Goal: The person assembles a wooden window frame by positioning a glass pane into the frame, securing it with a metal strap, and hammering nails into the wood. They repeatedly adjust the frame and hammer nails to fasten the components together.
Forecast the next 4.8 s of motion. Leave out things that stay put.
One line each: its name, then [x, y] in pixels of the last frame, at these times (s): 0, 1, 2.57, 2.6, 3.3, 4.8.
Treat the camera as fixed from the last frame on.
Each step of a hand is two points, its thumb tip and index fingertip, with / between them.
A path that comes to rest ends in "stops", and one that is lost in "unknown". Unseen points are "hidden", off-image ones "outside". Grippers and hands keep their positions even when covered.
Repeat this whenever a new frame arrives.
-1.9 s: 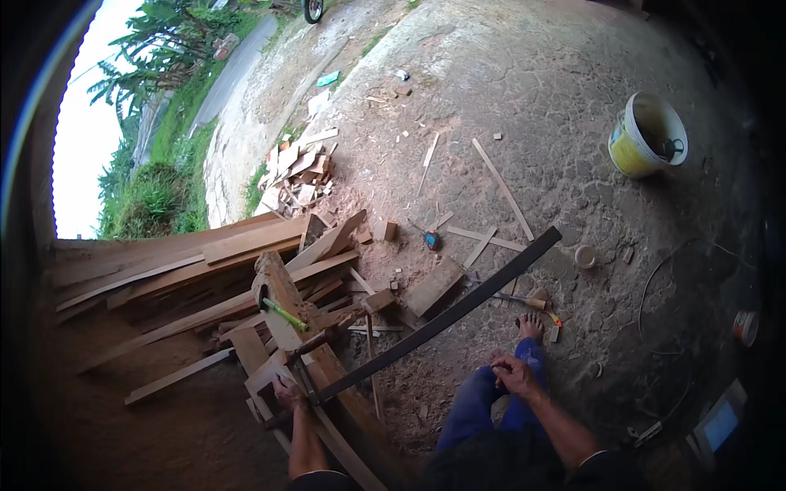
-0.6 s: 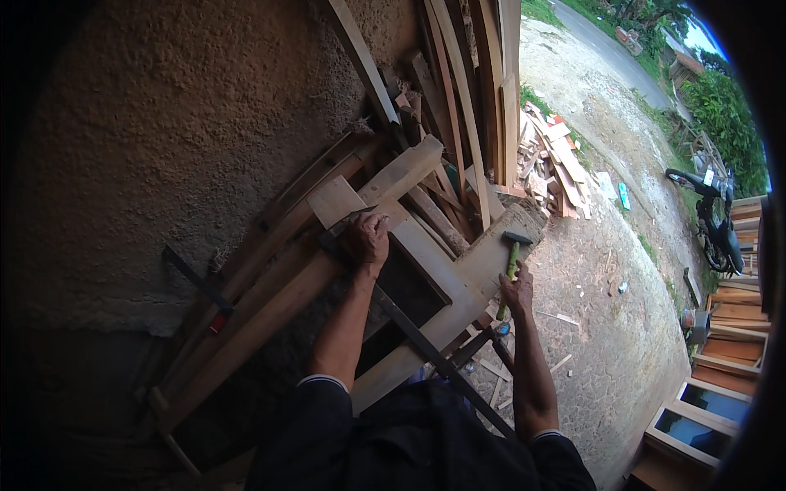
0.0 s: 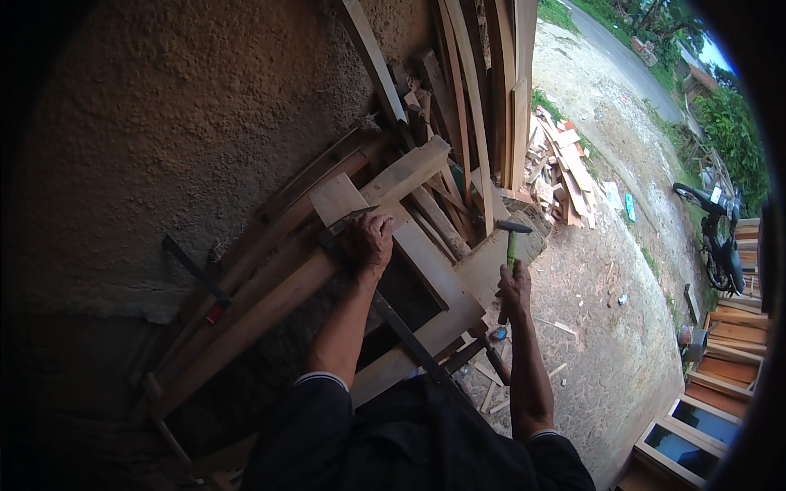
green-handled hammer: [511, 249] [413, 229] [414, 233] [414, 233] [442, 227] [501, 268]
left hand: [390, 220]/[388, 220] [388, 222]/[387, 221] [377, 226]/[376, 223] [377, 226]/[376, 223] [380, 222]/[377, 219] [389, 217]/[387, 203]
right hand: [503, 265]/[504, 264] [435, 265]/[424, 234] [431, 268]/[422, 234] [431, 270]/[421, 236] [452, 259]/[452, 227] [704, 284]/[714, 200]

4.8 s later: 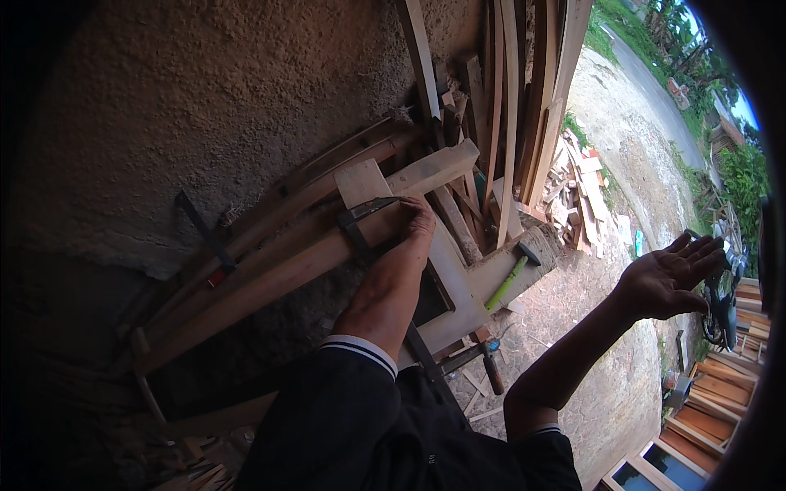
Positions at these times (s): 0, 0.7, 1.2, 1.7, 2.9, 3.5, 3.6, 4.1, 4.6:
long metal bar clamp: [418, 346] [418, 346] [418, 346] [418, 346] [423, 353] [419, 327] [421, 325] [418, 346] [417, 346]
left hand: [408, 210]/[408, 196] [419, 232]/[421, 217] [417, 248]/[418, 231] [437, 258]/[436, 240] [427, 362]/[417, 364] [442, 329]/[447, 334] [444, 329]/[449, 335] [430, 342]/[437, 347] [416, 340]/[434, 348]
right hand: [703, 326]/[724, 250] [500, 238]/[447, 208] [506, 263]/[464, 226] [429, 298]/[430, 289] [483, 363]/[482, 356] [485, 362]/[480, 344] [484, 360]/[483, 342] [487, 373]/[464, 355] [475, 370]/[468, 353]

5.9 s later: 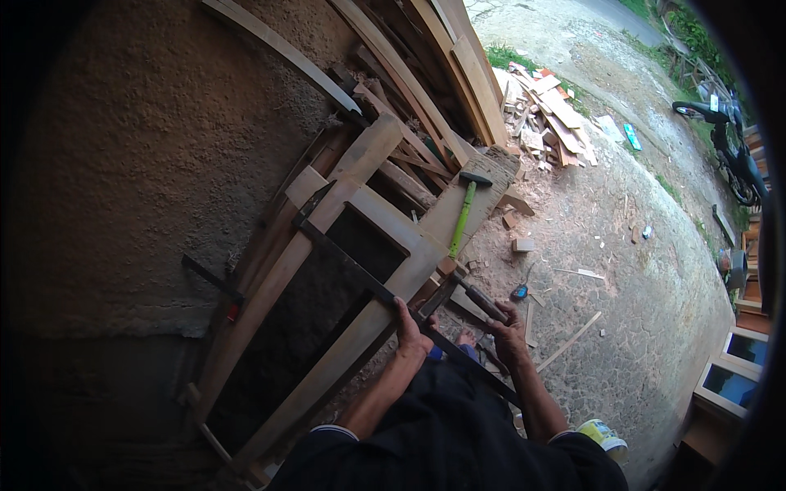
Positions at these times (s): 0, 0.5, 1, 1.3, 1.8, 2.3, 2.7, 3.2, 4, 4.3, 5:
long metal bar clamp: [399, 307] [420, 272] [468, 225] [460, 221] [451, 221] [326, 266] [326, 266] [326, 266] hidden hidden hidden
wooden window frame with glass pane: [301, 322] [301, 322] [301, 322] [301, 322] [301, 322] [320, 337] [333, 330] [359, 306] [430, 203] [559, 265] [682, 321]
left hand: [394, 297]/[421, 304] [410, 243]/[437, 245] [398, 304]/[394, 284] [368, 372]/[372, 367] [316, 420]/[334, 411] [287, 434]/[296, 420] unknown
right hand: [491, 316]/[495, 307] [488, 334]/[495, 319] [494, 248]/[502, 244] [489, 238]/[498, 236] [495, 226]/[502, 222] [351, 256]/[350, 250] [274, 288]/[288, 277] [252, 288]/[277, 282] outside/[184, 431] outside unknown

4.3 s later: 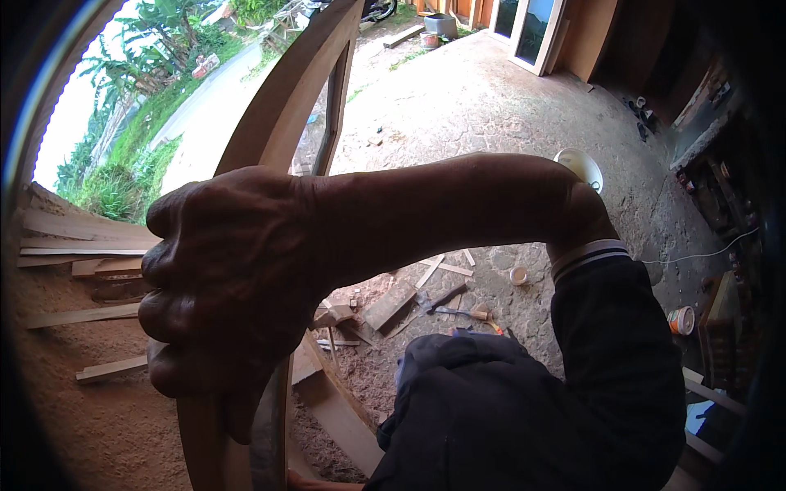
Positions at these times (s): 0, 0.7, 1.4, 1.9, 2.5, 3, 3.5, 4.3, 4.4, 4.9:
wooden window frame with glass pane: [282, 245] [414, 83] [438, 26] outside outside outside outside outside stops
right hand: [233, 417]/[196, 321] [440, 57]/[442, 31] outside outside outside outside outside outside stops

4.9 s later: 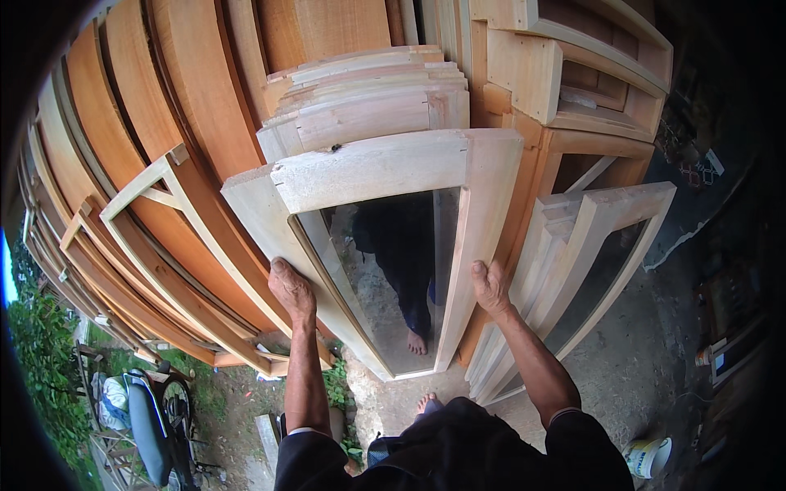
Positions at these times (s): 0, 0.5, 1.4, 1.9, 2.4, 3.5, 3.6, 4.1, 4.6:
wooden window frame with glass pane: [393, 276] [380, 252] [390, 256] [390, 256] [390, 256] [390, 256] [390, 256] [390, 256] hidden
wooden window frame with glass pane: [589, 292] [589, 292] [589, 292] [581, 296] [596, 311] [526, 397] [527, 401] [504, 381] [618, 340]
left hand: [273, 261]/[289, 276] [300, 227]/[292, 218] [465, 289]/[458, 267] [552, 202]/[542, 190] [562, 163]/[561, 186] [449, 376]/[458, 322] [473, 395]/[480, 357] [490, 401]/[478, 401] [537, 429]/[536, 421]
right hand: [471, 264]/[475, 253] [453, 234]/[468, 214] [477, 403]/[478, 390] [520, 458]/[517, 463] [538, 467]/[535, 466] [611, 455]/[609, 427] [611, 467]/[604, 452] [574, 464]/[580, 452] outside/[658, 488]

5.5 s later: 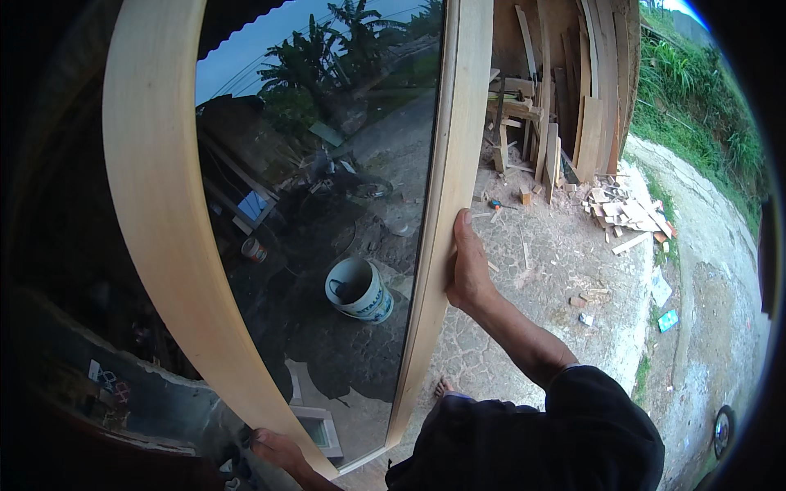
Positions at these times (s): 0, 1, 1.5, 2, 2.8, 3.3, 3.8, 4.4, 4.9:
wooden window frame with glass pane: [325, 221] [396, 132] [393, 99] [410, 85] [434, 80] [444, 88] [441, 91] stops
try square with red handle: hidden hidden hidden [445, 67] [445, 67] [445, 67] [445, 67] [447, 73] [442, 51]
left hand: [256, 432]/[268, 426] [309, 177]/[307, 194] [322, 127]/[320, 138] [361, 83]/[356, 91] [415, 65]/[408, 71] [431, 74]/[426, 81] [433, 78]/[428, 85] [440, 87]/[443, 83] [440, 65]/[442, 62]
right hand: [467, 208]/[429, 224] [439, 147]/[427, 160] [426, 114]/[414, 123] [445, 105]/[437, 113] [437, 93]/[432, 100] [437, 99]/[433, 106] [437, 98]/[433, 105] [436, 105]/[436, 111] [444, 82]/[449, 87]

